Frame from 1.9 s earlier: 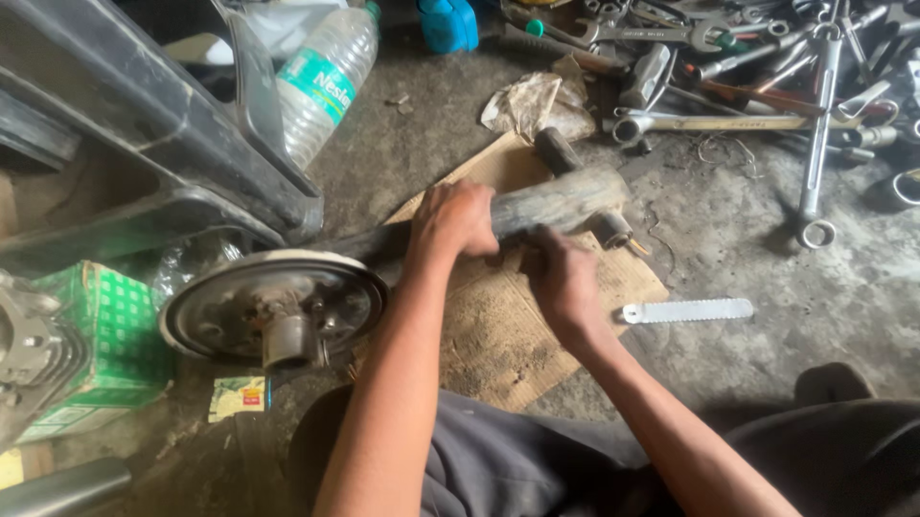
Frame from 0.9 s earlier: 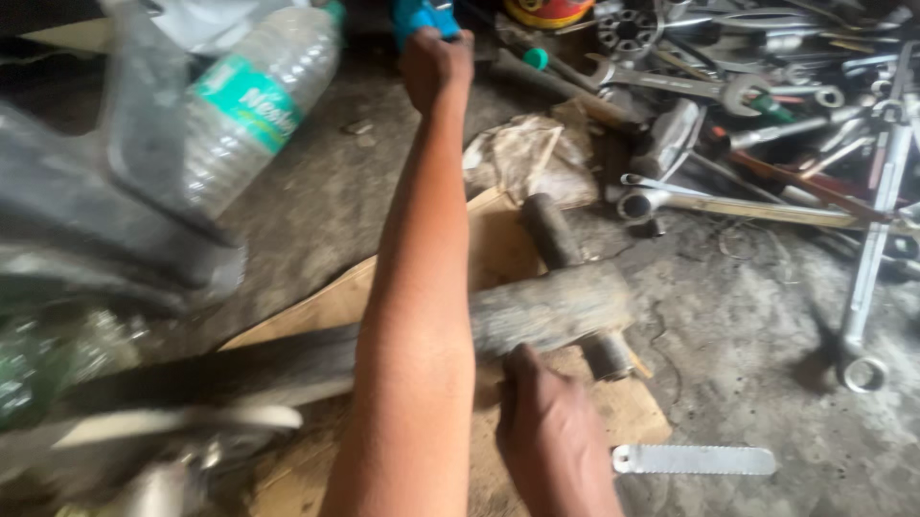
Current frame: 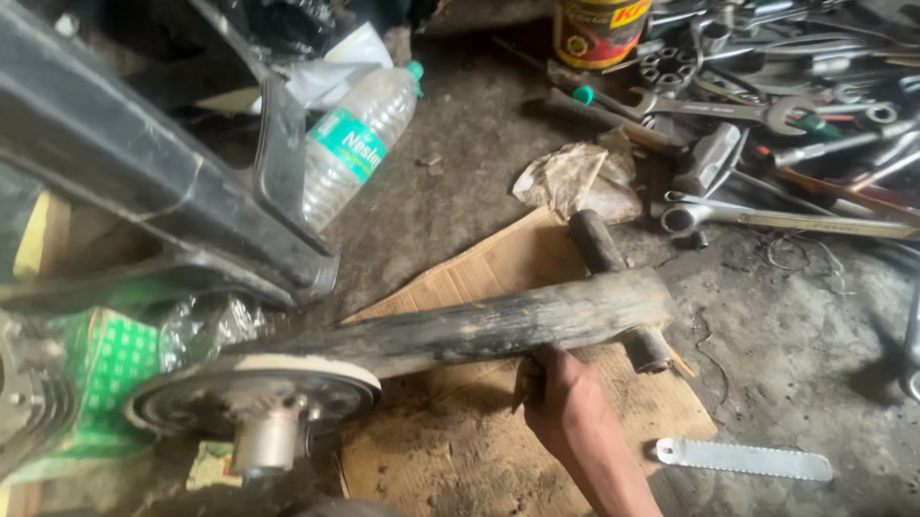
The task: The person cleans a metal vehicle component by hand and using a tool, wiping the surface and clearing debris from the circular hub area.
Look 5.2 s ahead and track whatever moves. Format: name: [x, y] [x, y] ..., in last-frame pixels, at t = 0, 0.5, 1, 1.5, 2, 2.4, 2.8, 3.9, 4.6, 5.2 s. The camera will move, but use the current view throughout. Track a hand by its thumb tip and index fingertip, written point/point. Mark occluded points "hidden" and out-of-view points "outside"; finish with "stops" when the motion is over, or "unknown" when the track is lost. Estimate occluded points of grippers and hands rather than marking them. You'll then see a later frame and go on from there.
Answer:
dark piece of sandpaper: [526, 379] [570, 354] [539, 378] [546, 373] [582, 367] [596, 349] [588, 356] [590, 362] [600, 348] [548, 368]
metal suspension arm with round hub: [424, 336] [424, 336] [410, 346] [411, 344] [409, 343] [408, 342] [406, 345] [402, 345] stops
left hand: [746, 204]/[744, 207] [582, 260]/[563, 256] [508, 286]/[493, 328] [510, 287]/[489, 329] [516, 288]/[487, 322] [510, 289]/[487, 319] [509, 291]/[488, 319] [504, 287]/[488, 319] [515, 306]/[492, 308] [514, 297]/[482, 311]
right hand: [534, 370]/[529, 378] [565, 356]/[576, 359] [538, 374]/[542, 373] [556, 364]/[541, 357] [589, 352]/[577, 353] [594, 343]/[584, 337] [585, 337]/[579, 346] [571, 356]/[565, 353] [590, 335]/[603, 327] [530, 375]/[557, 357]

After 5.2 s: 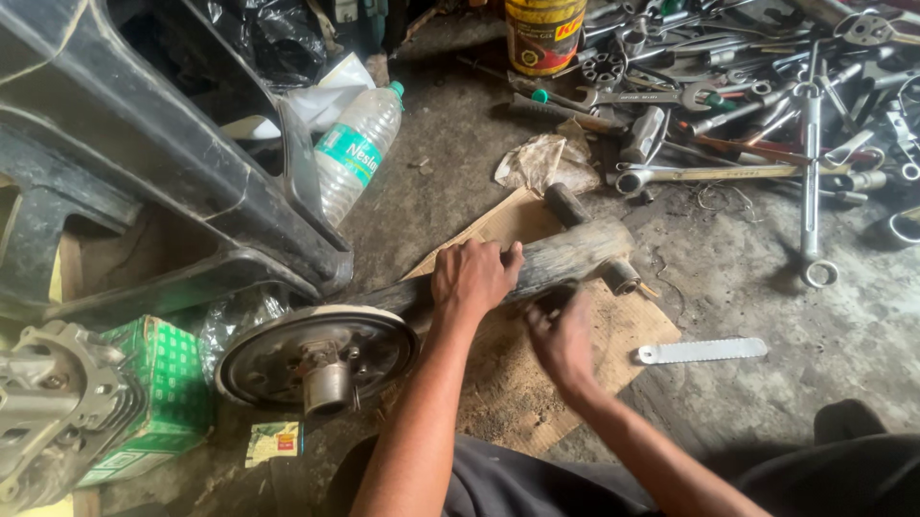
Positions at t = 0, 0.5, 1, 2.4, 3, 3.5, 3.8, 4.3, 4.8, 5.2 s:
dark piece of sandpaper: [551, 302] [581, 276] [573, 284] [553, 296] [575, 282] [552, 295] [573, 288] [569, 296] [548, 301] [556, 300]
right hand: [537, 309]/[556, 293] [573, 281]/[570, 279] [569, 290]/[571, 275] [505, 322]/[559, 275] [547, 292]/[576, 278] [509, 317]/[557, 269] [530, 302]/[586, 266] [543, 296]/[573, 276] [508, 315]/[577, 276] [518, 310]/[579, 272]

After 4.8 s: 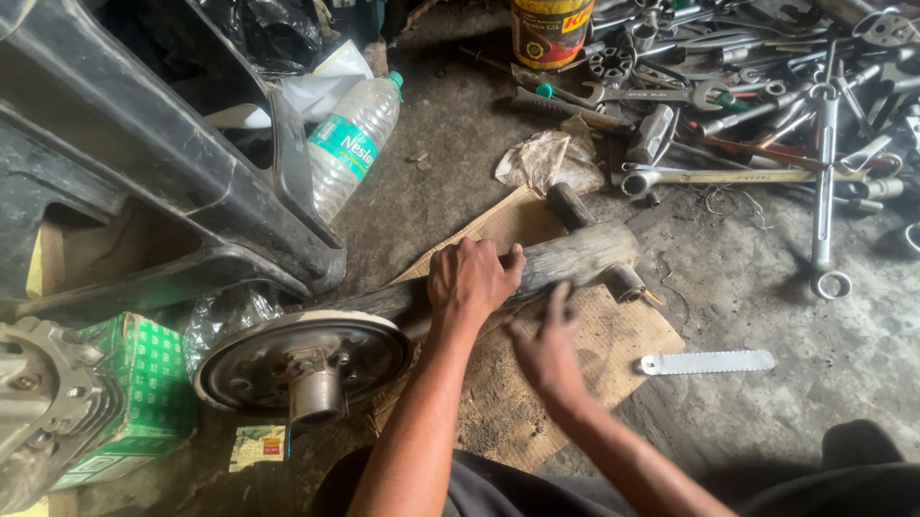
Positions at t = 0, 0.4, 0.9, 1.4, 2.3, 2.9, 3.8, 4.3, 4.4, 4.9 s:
dark piece of sandpaper: [549, 304] [557, 303] [550, 300] [575, 302] [553, 286] [578, 270] [531, 292] [538, 272] [599, 251] [588, 245]
left hand: [519, 245]/[486, 269] [519, 246]/[485, 275] [518, 243]/[485, 272] [519, 247]/[484, 271] [519, 244]/[484, 272] [516, 247]/[483, 276] [519, 245]/[486, 266] [501, 243]/[482, 262] stops
right hand: [508, 318]/[579, 278] [518, 313]/[582, 274] [507, 317]/[578, 278] [532, 301]/[602, 270] [508, 331]/[564, 272] [545, 314]/[578, 249] [491, 347]/[523, 293] [519, 325]/[540, 262] [553, 296]/[595, 243] [545, 322]/[569, 250]

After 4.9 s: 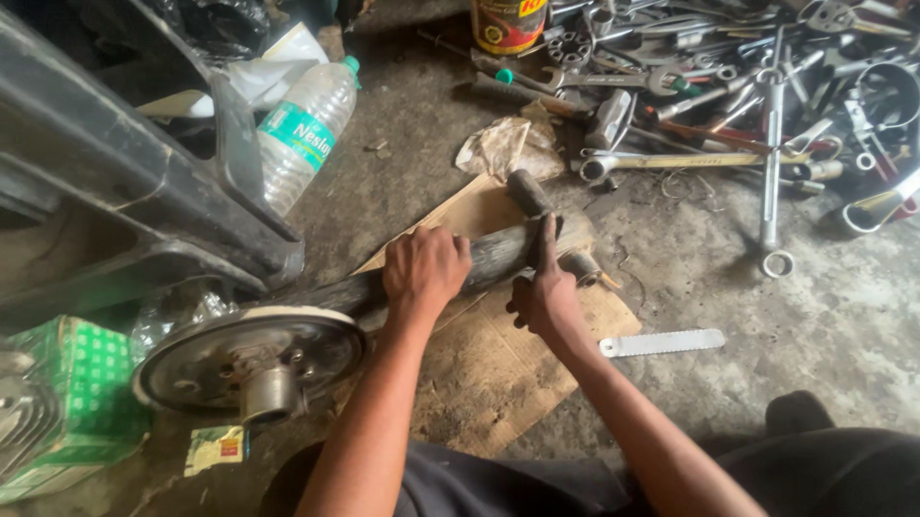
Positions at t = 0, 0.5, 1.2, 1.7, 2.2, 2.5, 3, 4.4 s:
dark piece of sandpaper: [546, 236] [519, 266] [503, 304] [455, 324] [610, 215] [542, 251] [566, 233] [495, 249]
right hand: [505, 312]/[528, 241] [501, 323]/[517, 255] [495, 335]/[518, 285] [468, 323]/[470, 328] [638, 223]/[644, 222] [534, 254]/[535, 248] [561, 233]/[550, 222] [467, 287]/[478, 249]

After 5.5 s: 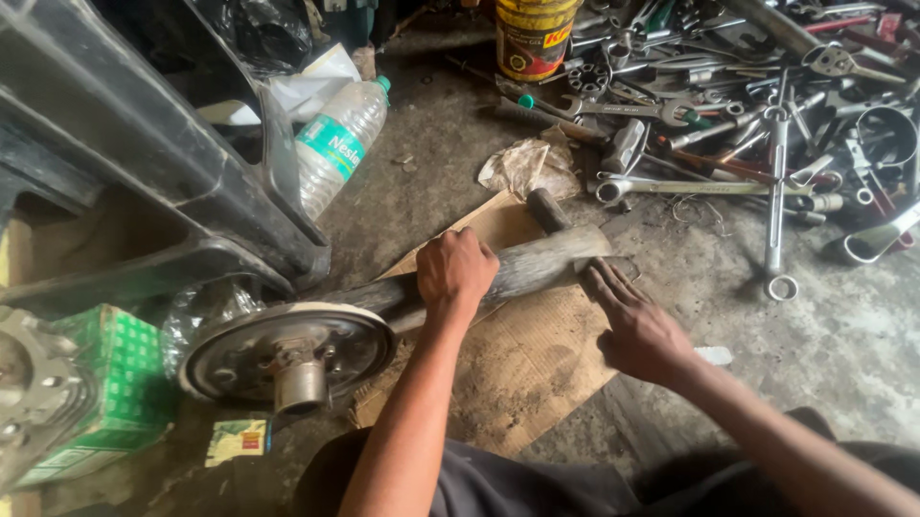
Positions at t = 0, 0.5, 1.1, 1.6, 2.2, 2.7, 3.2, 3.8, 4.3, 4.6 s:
dark piece of sandpaper: [604, 270] [611, 243] [598, 253] [601, 249] [597, 248] [636, 237] [638, 211] [583, 250] [585, 243] [597, 243]
right hand: [617, 324]/[583, 253] [598, 301]/[607, 235] [564, 321]/[576, 268] [570, 282]/[587, 244] [537, 308]/[571, 244] [653, 245]/[658, 212] [634, 219]/[635, 208] [552, 271]/[552, 249] [560, 265]/[573, 229] [589, 237]/[599, 215]

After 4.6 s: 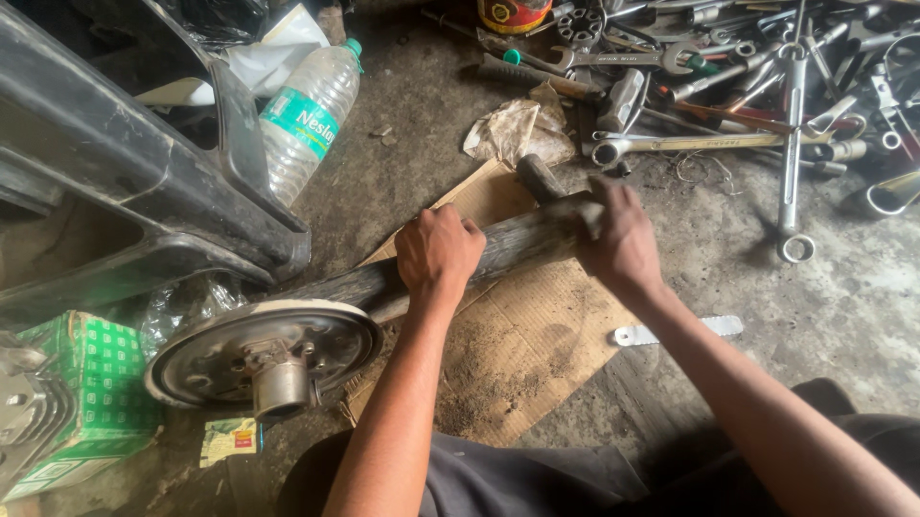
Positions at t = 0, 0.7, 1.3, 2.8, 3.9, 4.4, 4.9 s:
dark piece of sandpaper: [586, 213] [586, 204] [564, 210] [516, 231] [568, 220] [519, 234] [576, 201]
right hand: [578, 207]/[587, 181] [578, 218]/[563, 210] [563, 234]/[545, 210] [479, 281]/[492, 220] [507, 275]/[561, 221] [488, 289]/[511, 236] [543, 221]/[567, 198]

